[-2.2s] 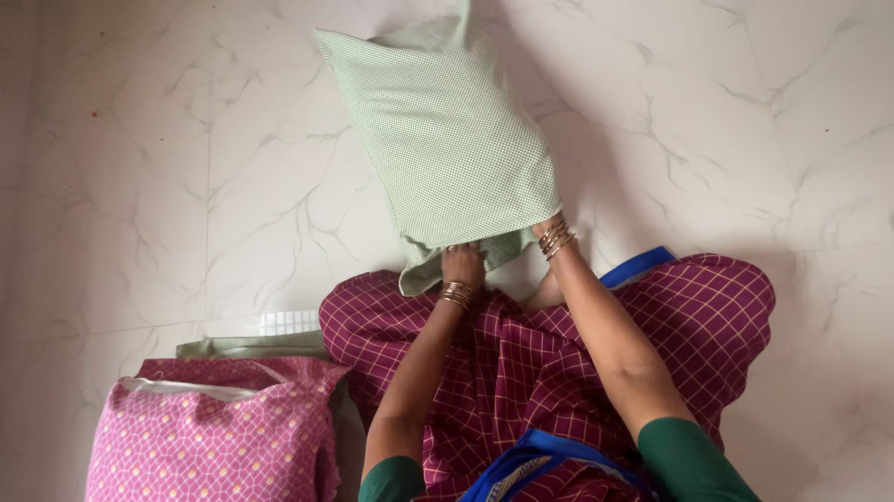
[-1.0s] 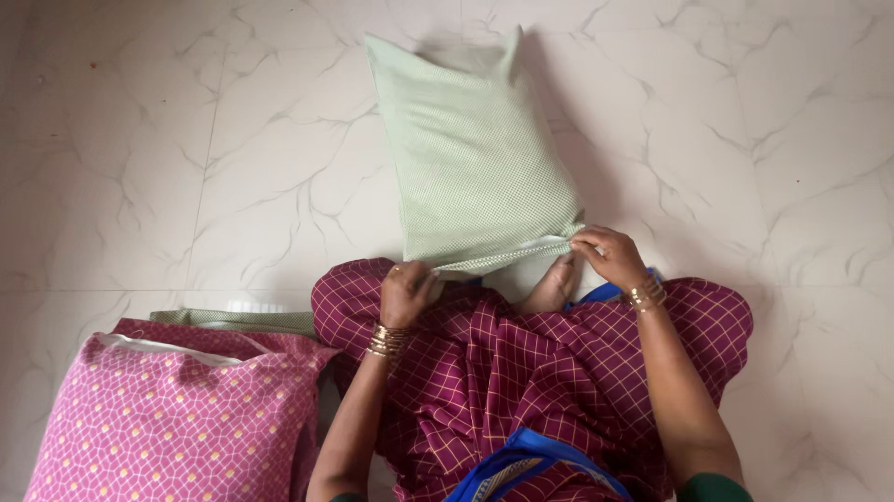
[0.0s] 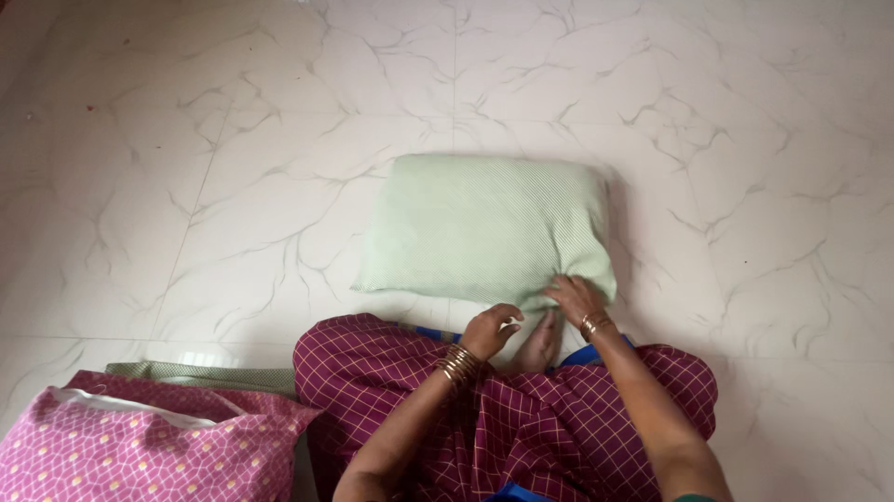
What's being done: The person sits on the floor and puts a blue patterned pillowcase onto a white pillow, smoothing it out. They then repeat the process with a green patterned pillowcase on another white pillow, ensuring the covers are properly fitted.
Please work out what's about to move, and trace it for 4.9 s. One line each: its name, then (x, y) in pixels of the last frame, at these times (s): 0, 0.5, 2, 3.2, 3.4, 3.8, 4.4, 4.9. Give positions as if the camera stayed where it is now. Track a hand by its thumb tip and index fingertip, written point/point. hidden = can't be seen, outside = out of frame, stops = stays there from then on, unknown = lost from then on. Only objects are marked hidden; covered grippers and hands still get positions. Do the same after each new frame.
pillow in green checked pillowcase: (489, 229) (505, 223) (513, 221) (508, 214) (505, 215) (496, 228) stops
left hand: (519, 325)/(519, 317) (493, 186)/(465, 157) (476, 222)/(459, 192) (477, 213)/(460, 182) (474, 214)/(455, 183) (457, 168)/(429, 146) (443, 215)/(425, 190) (443, 214)/(427, 186)
right hand: (561, 287)/(539, 286) (526, 190)/(540, 161) (588, 175)/(615, 154) (489, 229)/(496, 198) (486, 231)/(493, 202) (486, 246)/(492, 220) (482, 248)/(486, 221) (446, 196)/(451, 169)

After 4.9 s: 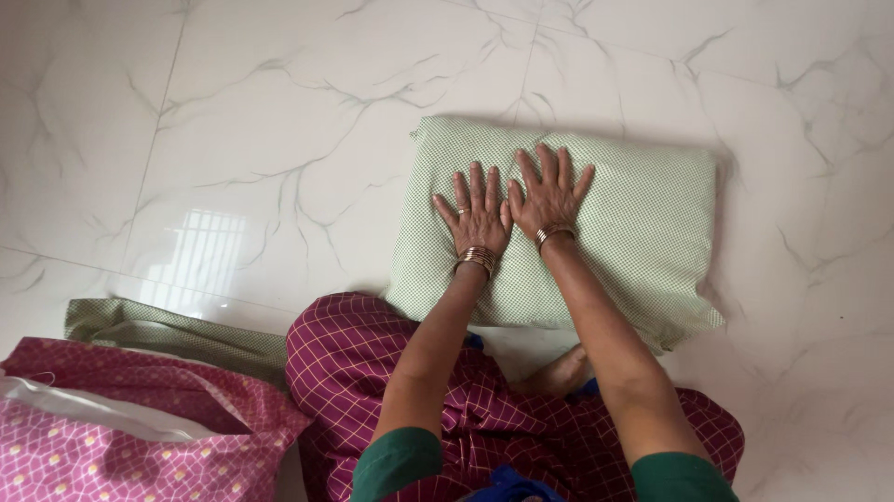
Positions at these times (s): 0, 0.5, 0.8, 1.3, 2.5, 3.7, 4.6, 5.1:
pillow in green checked pillowcase: (559, 227) (546, 229) (543, 237) (561, 228) (585, 228) (549, 246) (555, 159) (591, 224)
left hand: (507, 202)/(493, 168) (503, 200)/(488, 167) (505, 206)/(491, 175) (495, 218)/(473, 192) (486, 225)/(473, 199) (449, 201)/(425, 193) (367, 205)/(368, 195) (397, 199)/(392, 192)
right hand: (513, 183)/(523, 153) (623, 171)/(643, 150) (647, 218)/(676, 204) (647, 232)/(660, 212) (683, 247)/(694, 230) (680, 214)/(705, 217) (718, 261)/(722, 244) (763, 293)/(756, 292)

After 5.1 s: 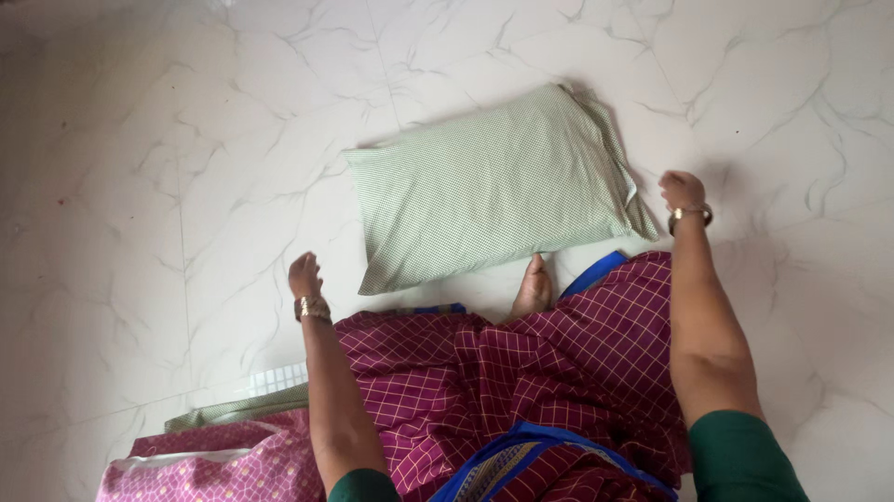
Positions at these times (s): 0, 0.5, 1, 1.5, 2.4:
pillow in green checked pillowcase: (492, 190) (487, 210) (495, 192) (479, 207) (482, 227)
left hand: (314, 252)/(312, 248) (457, 210)/(445, 190) (465, 203)/(447, 178) (459, 207)/(443, 185) (411, 288)/(389, 272)
right hand: (660, 172)/(657, 174) (467, 212)/(469, 185) (425, 166)/(439, 129) (556, 136)/(587, 117) (507, 224)/(527, 195)

